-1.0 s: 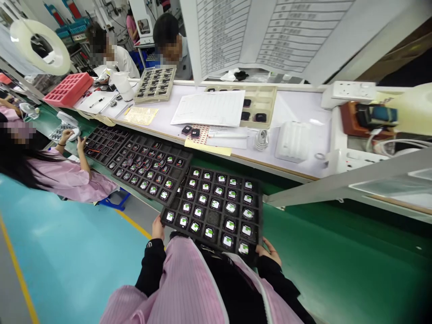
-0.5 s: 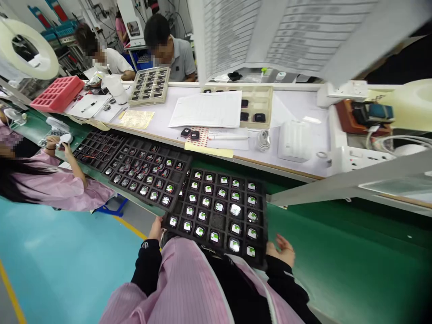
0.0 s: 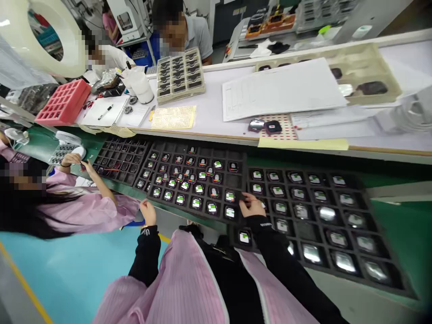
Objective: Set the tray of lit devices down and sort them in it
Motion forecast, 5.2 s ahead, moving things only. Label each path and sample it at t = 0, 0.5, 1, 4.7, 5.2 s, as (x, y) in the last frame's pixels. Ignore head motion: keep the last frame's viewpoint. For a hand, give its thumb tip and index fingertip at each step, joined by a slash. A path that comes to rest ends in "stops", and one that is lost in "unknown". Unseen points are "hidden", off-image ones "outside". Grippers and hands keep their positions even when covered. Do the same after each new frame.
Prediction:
left hand: (149, 200)/(149, 199) (150, 179)/(152, 187) (141, 184)/(142, 192) unknown
right hand: (240, 201)/(241, 194) (241, 195)/(244, 191) (225, 194)/(227, 188) (205, 192)/(212, 180) (205, 192)/(211, 180)

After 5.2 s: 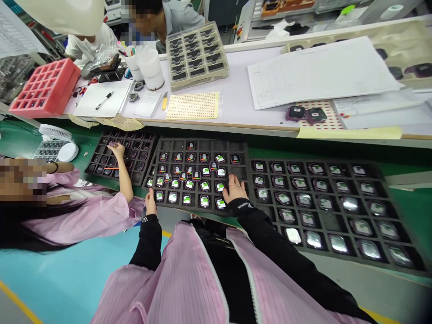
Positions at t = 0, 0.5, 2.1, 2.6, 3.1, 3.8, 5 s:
small smartwatch with lit screen: (182, 176) (182, 176) hidden (188, 180) (197, 181) (225, 184) (220, 182)
right hand: (224, 189)/(230, 175) (226, 190)/(228, 176) (178, 169)/(180, 155) (178, 180)/(179, 167) (185, 178)/(189, 169) (214, 179)/(220, 172) (212, 179)/(220, 174)

